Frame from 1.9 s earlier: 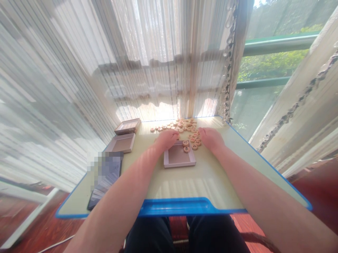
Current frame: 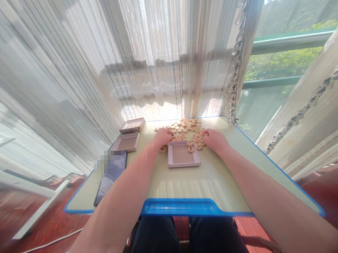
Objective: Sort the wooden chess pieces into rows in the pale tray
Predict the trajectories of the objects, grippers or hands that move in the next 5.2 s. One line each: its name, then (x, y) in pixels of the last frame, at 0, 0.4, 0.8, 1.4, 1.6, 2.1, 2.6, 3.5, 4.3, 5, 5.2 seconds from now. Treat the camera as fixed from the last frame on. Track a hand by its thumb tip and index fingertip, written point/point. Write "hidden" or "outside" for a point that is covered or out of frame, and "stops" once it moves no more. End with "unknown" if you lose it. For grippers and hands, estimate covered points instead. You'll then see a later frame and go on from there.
left hand: (172, 137)/(174, 135) (173, 136)/(174, 133) (175, 137)/(175, 136) (174, 136)/(175, 134) (174, 136)/(175, 134) (175, 134)/(177, 130) (175, 134)/(176, 132) (172, 133)/(176, 133) (173, 131)/(177, 132) (178, 140)/(182, 144) (180, 140)/(183, 143)
right hand: (207, 135)/(203, 134) (206, 136)/(203, 134) (205, 136)/(201, 134) (202, 137)/(199, 134) (204, 138)/(200, 137) (203, 138)/(199, 137) (203, 139)/(199, 138) (203, 137)/(199, 136) (204, 142)/(204, 141) (201, 140)/(196, 135) (198, 140)/(199, 139)

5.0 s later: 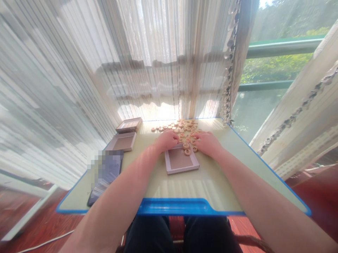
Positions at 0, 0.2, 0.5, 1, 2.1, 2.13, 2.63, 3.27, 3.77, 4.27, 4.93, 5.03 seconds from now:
left hand: (174, 140)/(178, 145) (176, 141)/(179, 144) (178, 147)/(178, 146) (178, 145)/(178, 145) stops
right hand: (197, 140)/(192, 136) (194, 140)/(195, 140) (198, 137)/(196, 137) (194, 142)/(195, 143) (195, 140)/(195, 138) (194, 140)/(195, 138) (194, 141)/(196, 139) (196, 142)/(197, 140) (196, 142)/(198, 140) (200, 137)/(200, 136) stops

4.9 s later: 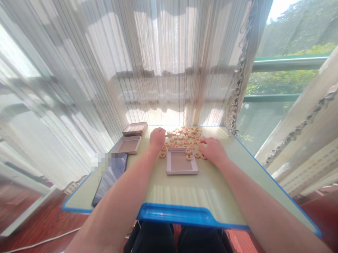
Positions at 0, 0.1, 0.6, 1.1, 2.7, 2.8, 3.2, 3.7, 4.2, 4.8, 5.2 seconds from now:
left hand: (163, 131)/(166, 134) (169, 133)/(172, 136) (172, 133)/(173, 138) (175, 135)/(171, 143) (175, 133)/(175, 142) (178, 135)/(175, 145) (181, 139)/(174, 147) (180, 142)/(175, 147) stops
right hand: (201, 146)/(201, 144) (202, 146)/(201, 144) (209, 142)/(205, 141) (212, 143)/(207, 140) (199, 157)/(199, 156) (198, 157)/(198, 155) (196, 158)/(195, 152) (196, 156)/(196, 154) (191, 157)/(193, 154) stops

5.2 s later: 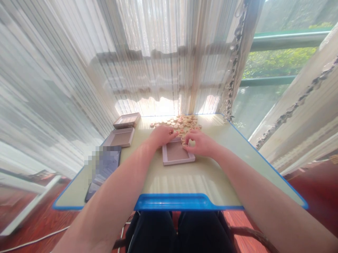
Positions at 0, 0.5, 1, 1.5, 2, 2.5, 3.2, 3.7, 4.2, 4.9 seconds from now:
left hand: (178, 133)/(173, 135) (177, 138)/(186, 137) (183, 141)/(187, 139) (180, 141)/(185, 139) (179, 139)/(183, 132) (171, 127)/(174, 122) (172, 132)/(175, 134) (169, 132)/(173, 134) (172, 137)/(174, 139) (171, 136)/(171, 138)
right hand: (186, 147)/(188, 145) (189, 152)/(186, 138) (189, 153)/(186, 140) (187, 148)/(189, 144) (187, 147)/(189, 143) (195, 133)/(196, 132) (191, 130)/(192, 125) (200, 129)/(200, 131) (202, 133)/(201, 132) (180, 151)/(180, 153)

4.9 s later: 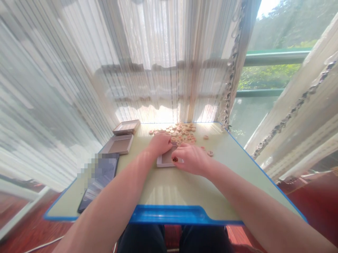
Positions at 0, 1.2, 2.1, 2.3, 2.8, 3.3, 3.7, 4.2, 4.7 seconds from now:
round wooden chess piece: (175, 159) hidden (181, 155) stops
left hand: (169, 143)/(169, 144) (170, 142)/(170, 144) (170, 142)/(170, 144) (170, 142)/(170, 144) (170, 144)/(170, 144) (172, 147)/(176, 140) (174, 149)/(178, 141) stops

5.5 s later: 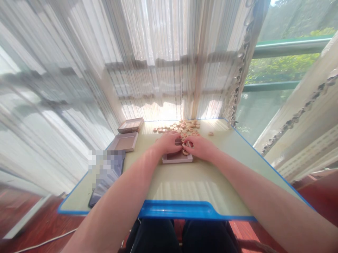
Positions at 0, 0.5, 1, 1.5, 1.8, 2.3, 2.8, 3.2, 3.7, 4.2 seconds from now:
left hand: (180, 146)/(181, 140) (177, 145)/(182, 139) (173, 136)/(177, 135) (166, 136)/(170, 135) (166, 137)/(172, 136) (172, 134)/(176, 134) (174, 136)/(175, 138) (170, 140)/(177, 136) (170, 140)/(176, 137) (168, 132)/(172, 130)
right hand: (185, 147)/(184, 144) (187, 146)/(188, 143) (199, 138)/(193, 135) (191, 139)/(188, 137) (193, 140)/(191, 137) (202, 137)/(198, 136) (196, 142)/(193, 140) (197, 142)/(194, 141) (202, 138)/(201, 137) (199, 143)/(198, 142)

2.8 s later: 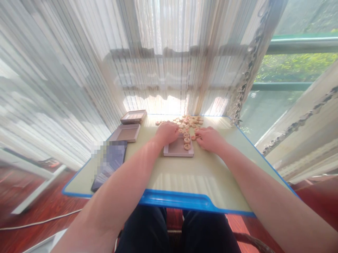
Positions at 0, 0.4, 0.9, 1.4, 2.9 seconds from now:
left hand: (176, 130)/(177, 132) (172, 134)/(179, 130) (172, 134)/(178, 132) (170, 126)/(175, 124) (163, 127)/(168, 124)
right hand: (198, 137)/(195, 136) (199, 138)/(196, 136) (205, 134)/(203, 133) (201, 139)/(200, 138) (204, 130)/(203, 133)

